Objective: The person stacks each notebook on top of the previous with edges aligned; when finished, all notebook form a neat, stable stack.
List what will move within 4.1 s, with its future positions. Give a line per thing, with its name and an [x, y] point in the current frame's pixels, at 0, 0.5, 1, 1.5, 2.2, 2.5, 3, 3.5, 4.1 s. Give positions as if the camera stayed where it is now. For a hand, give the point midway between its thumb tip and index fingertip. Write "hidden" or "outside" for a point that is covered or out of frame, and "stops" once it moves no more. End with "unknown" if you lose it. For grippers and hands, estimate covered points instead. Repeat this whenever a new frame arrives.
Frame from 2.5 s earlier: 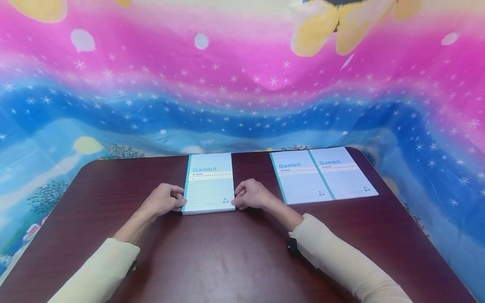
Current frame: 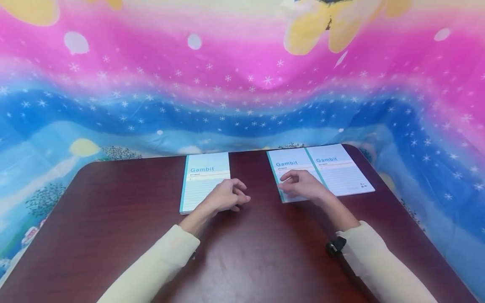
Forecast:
white and teal Gambit notebook: [296, 173] [296, 173] [296, 173] [296, 173] [297, 173] [297, 172] [295, 173] [297, 168] [295, 163]
left hand: [250, 195] [262, 197] [273, 196] [281, 194] [286, 186] [286, 185] [286, 187] [284, 185] [281, 181]
right hand: [283, 184] [303, 182] [321, 178] [324, 182] [325, 184] [324, 184] [324, 185] [323, 183] [320, 182]

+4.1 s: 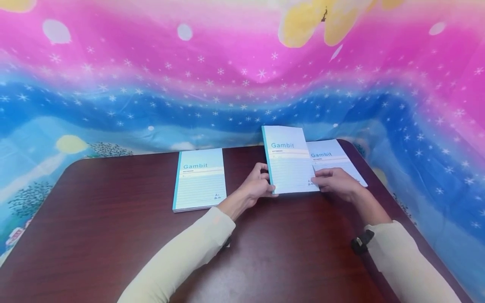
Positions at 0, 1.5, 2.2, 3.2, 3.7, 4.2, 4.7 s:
white and teal Gambit notebook: [289, 159] [271, 157] [255, 158] [232, 161] [220, 163] [211, 164] [203, 166]
left hand: [276, 178] [252, 176] [234, 176] [208, 180] [196, 182] [186, 184] [180, 185]
right hand: [314, 178] [298, 177] [283, 178] [258, 181] [246, 182] [237, 183] [229, 185]

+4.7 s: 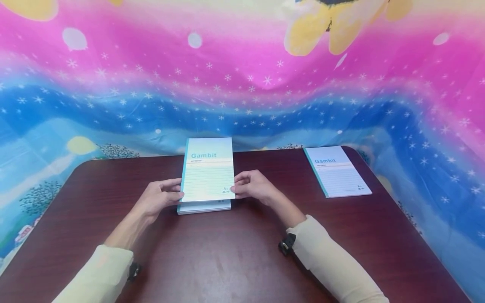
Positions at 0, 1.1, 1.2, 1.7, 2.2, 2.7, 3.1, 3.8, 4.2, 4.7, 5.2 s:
white and teal Gambit notebook: [208, 168] [206, 176] [205, 177] stops
left hand: [185, 187] [182, 195] [182, 195] [181, 197] [180, 198] [180, 194] [185, 187] [213, 186] [232, 183] [249, 184] [267, 185]
right hand: [233, 188] [229, 193] [229, 194] [229, 194] [230, 195] [231, 195] [235, 191] [259, 182] [271, 179] [285, 177] [307, 177]

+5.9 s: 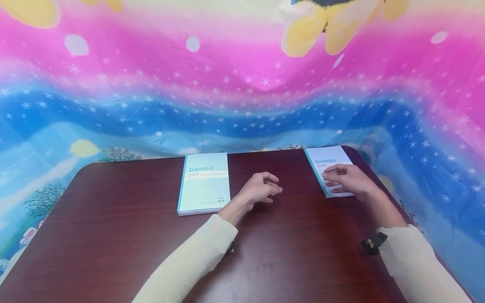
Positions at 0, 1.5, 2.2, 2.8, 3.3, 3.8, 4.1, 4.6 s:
left hand: [284, 187] [311, 191] [321, 190] [327, 188] [327, 185] [326, 187] stops
right hand: [327, 175] [359, 178] [368, 178] [366, 181] [365, 184] [367, 185] [365, 187] [365, 189]

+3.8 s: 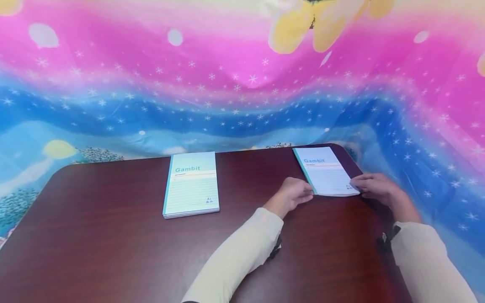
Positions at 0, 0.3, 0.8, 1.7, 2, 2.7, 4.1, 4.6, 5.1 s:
white and teal Gambit notebook: [326, 171] [325, 172] [325, 172] [315, 164] [309, 161] [296, 155] [262, 154] [251, 156] [238, 157]
left hand: [314, 186] [314, 186] [312, 187] [298, 182] [291, 179] [275, 174] [239, 176] [226, 180] [212, 183]
right hand: [354, 183] [351, 185] [352, 187] [344, 179] [338, 176] [323, 172] [290, 172] [278, 174] [265, 173]

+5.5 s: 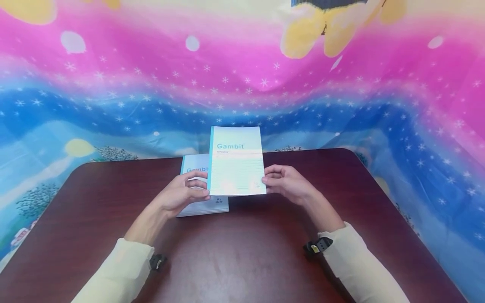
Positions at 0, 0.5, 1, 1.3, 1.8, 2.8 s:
white and teal Gambit notebook: [236, 160] [225, 163] [214, 167] [208, 169] [203, 175] [202, 179]
left hand: [211, 186] [199, 188] [189, 192] [183, 193] [178, 198] [176, 202]
right hand: [264, 178] [252, 181] [241, 183] [235, 185] [228, 191] [227, 194]

